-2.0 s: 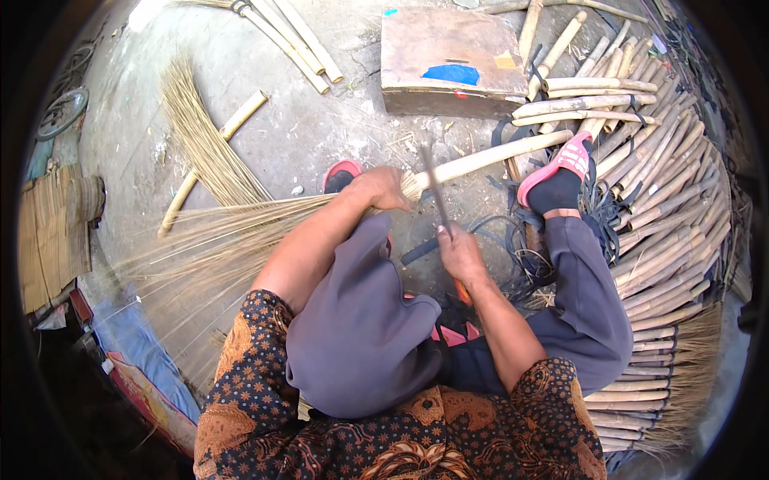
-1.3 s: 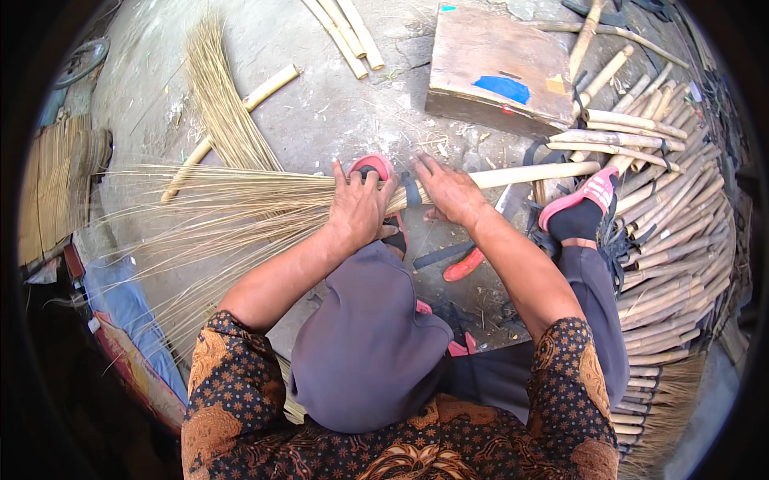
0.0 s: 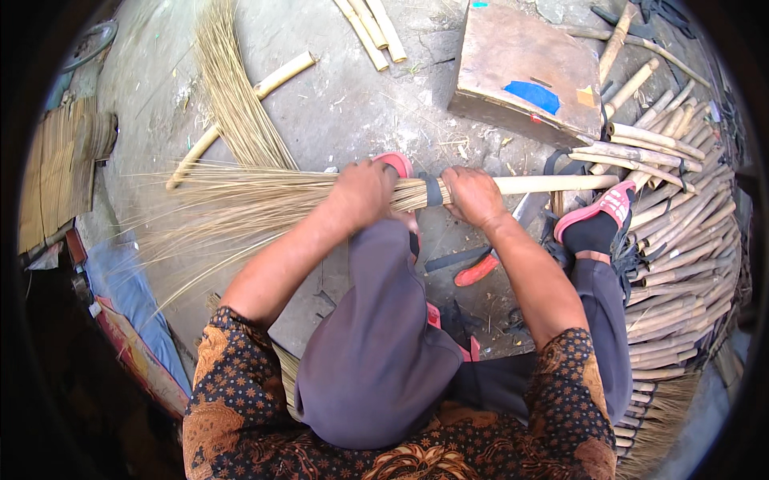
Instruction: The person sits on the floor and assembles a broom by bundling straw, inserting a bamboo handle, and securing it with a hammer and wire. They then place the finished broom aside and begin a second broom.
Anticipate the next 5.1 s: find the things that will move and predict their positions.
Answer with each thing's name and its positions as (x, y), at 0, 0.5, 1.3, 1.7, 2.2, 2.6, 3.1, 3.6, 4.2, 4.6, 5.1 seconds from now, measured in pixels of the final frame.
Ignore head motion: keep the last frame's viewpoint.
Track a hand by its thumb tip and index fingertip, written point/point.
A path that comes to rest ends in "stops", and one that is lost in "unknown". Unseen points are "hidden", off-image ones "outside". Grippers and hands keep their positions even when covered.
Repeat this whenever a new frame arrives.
straw broom with bamboo handle: (411, 192) (413, 196) (455, 203) (455, 200) (453, 201) (457, 199) (451, 202) (442, 203) (449, 193) stops
left hand: (406, 231)/(383, 178) (394, 222)/(390, 184) (458, 226)/(436, 198) (457, 215)/(446, 199) (455, 214)/(452, 202) (458, 218)/(447, 197) (459, 215)/(448, 203) (464, 222)/(463, 196) (459, 217)/(444, 190) (463, 213)/(449, 198) (449, 226)/(442, 189)
right hand: (452, 200)/(448, 181) (452, 202)/(453, 185) (473, 207)/(484, 178) (472, 198)/(450, 204) (470, 197)/(453, 201) (485, 196)/(458, 203) (470, 225)/(465, 179) (457, 225)/(446, 176) (485, 201)/(495, 169) (470, 222)/(478, 183) (460, 212)/(460, 184)

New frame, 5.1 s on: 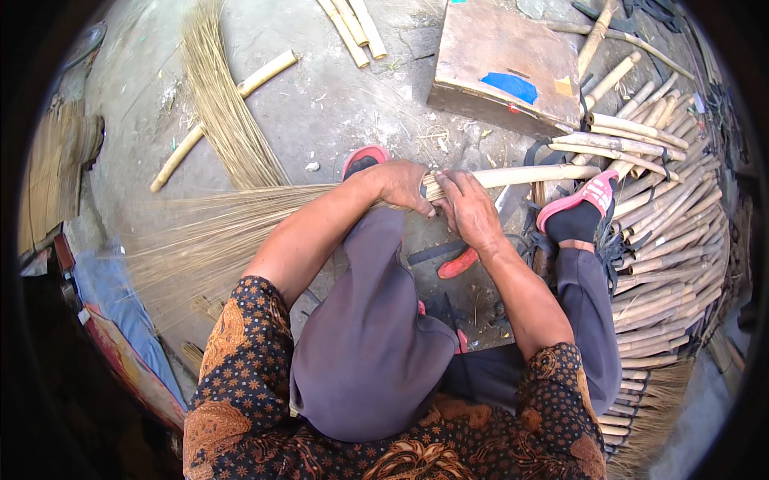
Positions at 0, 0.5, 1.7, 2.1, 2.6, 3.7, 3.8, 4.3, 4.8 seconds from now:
straw broom with bamboo handle: (429, 186) (424, 191) (418, 175) (419, 176) (428, 180) (437, 179) (438, 200) (447, 190) (447, 190)
black rubber strip: hidden hidden hidden hidden hidden (433, 199) (431, 202) (450, 176) (449, 206)
left hand: (430, 217)/(423, 182) (416, 223)/(407, 177) (419, 191)/(404, 169) (415, 189)/(409, 165) (425, 199)/(425, 163) (429, 210)/(420, 187) (431, 230)/(425, 211) (439, 212)/(431, 190) (437, 211)/(434, 184)
right hand: (440, 203)/(440, 176) (432, 206)/(427, 163) (540, 212)/(546, 204) (556, 189)/(554, 191) (586, 175)/(579, 172) (438, 227)/(435, 233) (441, 205)/(441, 206) (469, 184)/(473, 192) (466, 195)/(454, 208)

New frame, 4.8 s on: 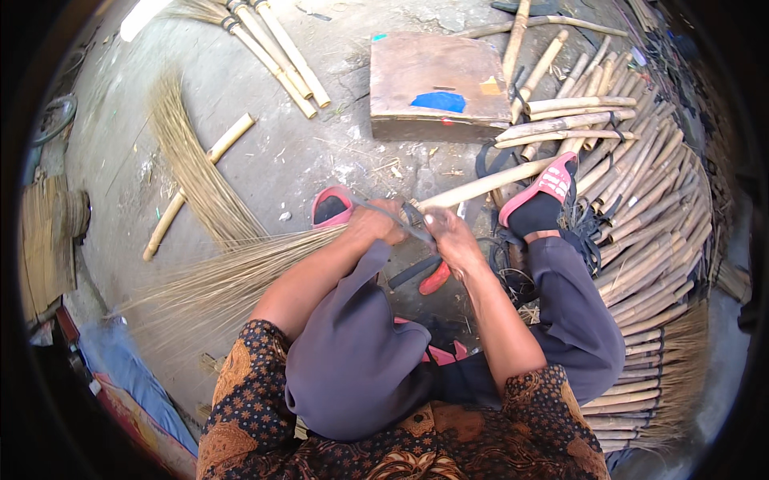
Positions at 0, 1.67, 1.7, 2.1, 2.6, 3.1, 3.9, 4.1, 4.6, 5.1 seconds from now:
straw broom with bamboo handle: (408, 212) (413, 220) (411, 218) (408, 208) (396, 203) (404, 204) (405, 209) (404, 221) (398, 216) (393, 205)
black rubber strip: (411, 226) (410, 235) (409, 237) (405, 230) (400, 204) (404, 208) (407, 210) (410, 220) (405, 214) (400, 203)
left hand: (403, 233)/(396, 210) (409, 244)/(409, 241) (408, 242)/(407, 237) (389, 237)/(383, 211) (395, 228)/(382, 187) (398, 223)/(390, 198) (395, 232)/(384, 212) (408, 245)/(403, 232) (403, 239)/(387, 206) (398, 226)/(380, 197)
right hand: (424, 211)/(416, 226) (420, 231)/(415, 242) (419, 229)/(413, 241) (416, 225)/(409, 231) (411, 204)/(405, 216) (410, 196)/(404, 206) (415, 219)/(409, 228) (419, 227)/(413, 238) (417, 213)/(409, 222) (416, 208)/(408, 218)

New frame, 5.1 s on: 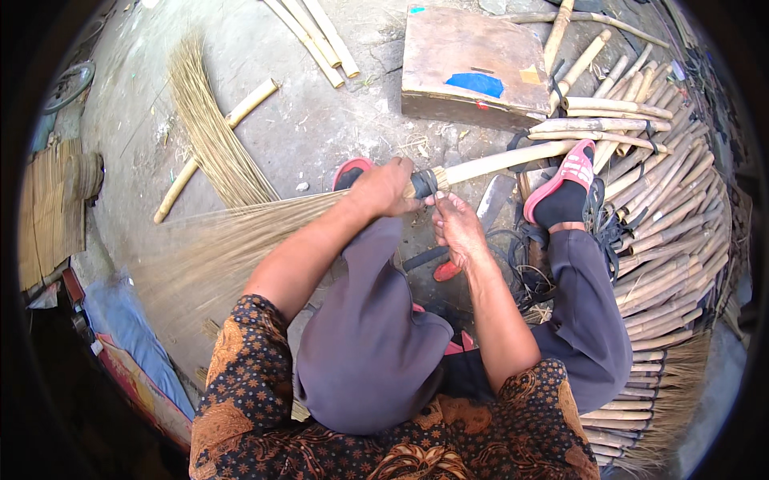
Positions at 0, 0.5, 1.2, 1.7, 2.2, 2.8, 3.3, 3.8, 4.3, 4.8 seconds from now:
straw broom with bamboo handle: (417, 185) (417, 187) (429, 205) (416, 196) (417, 191) (415, 189) (406, 196) (413, 195) (407, 207) (401, 209)
black rubber strip: (424, 184) (423, 187) (426, 204) (418, 196) (419, 192) (418, 190) (417, 192) (416, 193) (417, 204) (414, 202)
left hand: (419, 208)/(403, 175) (418, 202)/(400, 175) (426, 211)/(413, 202) (422, 215)/(403, 193) (421, 212)/(405, 187) (422, 205)/(405, 181) (400, 221)/(391, 181) (402, 217)/(391, 193) (401, 229)/(391, 200) (400, 235)/(388, 203)
right hand: (441, 192)/(431, 201) (439, 204)/(430, 212) (446, 231)/(446, 236) (443, 188)/(442, 162) (435, 205)/(441, 206) (421, 213)/(430, 211) (429, 211)/(441, 209) (412, 199)/(415, 211) (468, 138)/(476, 147) (410, 202)/(418, 196)

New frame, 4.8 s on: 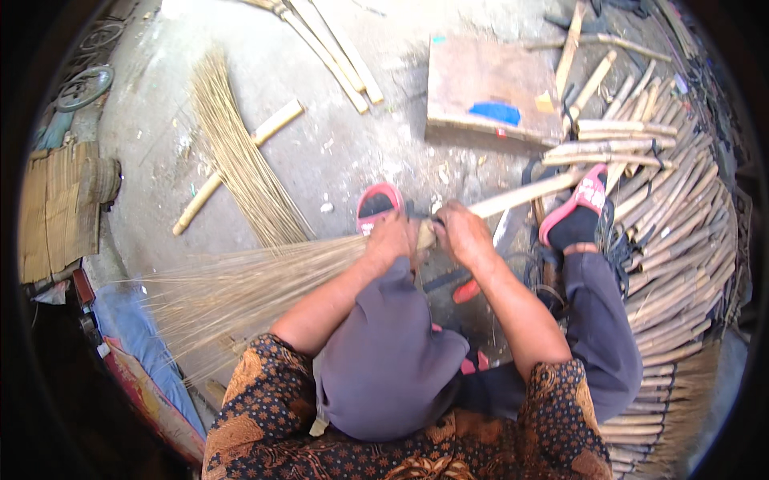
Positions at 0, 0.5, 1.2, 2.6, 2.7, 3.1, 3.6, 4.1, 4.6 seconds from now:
straw broom with bamboo handle: (423, 233) (426, 233) (429, 221) (435, 228) (435, 224) (434, 218) stops
machete with red handle: (495, 246) (495, 246) (495, 246) (495, 246) (495, 246) (495, 246) (497, 257) (517, 267) (508, 257)
black rubber strip: (436, 226) (445, 228) (425, 213) (454, 222) (453, 219) (450, 215) stops
left hand: (422, 258)/(410, 227) (419, 258)/(415, 239) (429, 253)/(416, 226) (429, 243)/(426, 226) (428, 239)/(426, 224) (428, 227)/(428, 218) (422, 245)/(421, 206) (417, 244)/(412, 212) (412, 237)/(408, 214)
right hand: (433, 226)/(440, 220) (461, 263)/(458, 258) (445, 207)/(457, 199) (436, 271)/(439, 268) (431, 276)/(435, 273) (411, 293)/(415, 293) (476, 264)/(496, 262) (505, 264)/(503, 270) (487, 257)/(489, 263)

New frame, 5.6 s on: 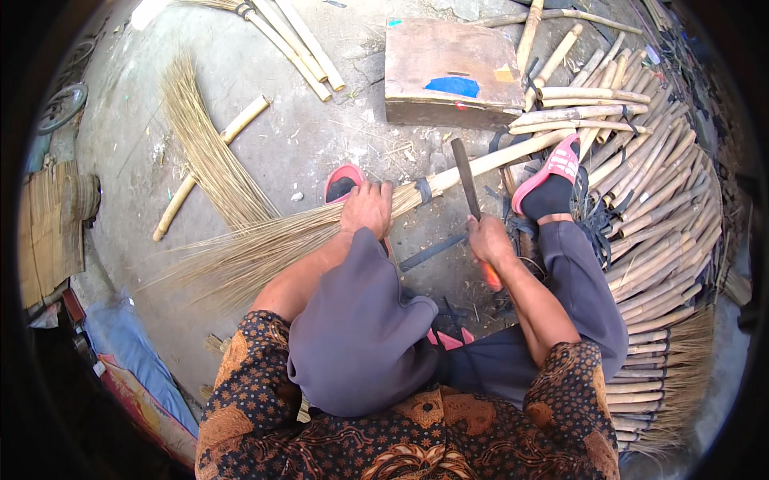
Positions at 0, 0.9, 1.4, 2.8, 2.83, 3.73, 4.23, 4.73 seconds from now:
machete with red handle: (475, 215) (477, 225) (459, 229) (467, 232) (471, 231) (463, 229) (472, 227) (471, 228)
right hand: (465, 219)/(471, 234) (462, 230)/(464, 241) (455, 233)/(459, 240) stops

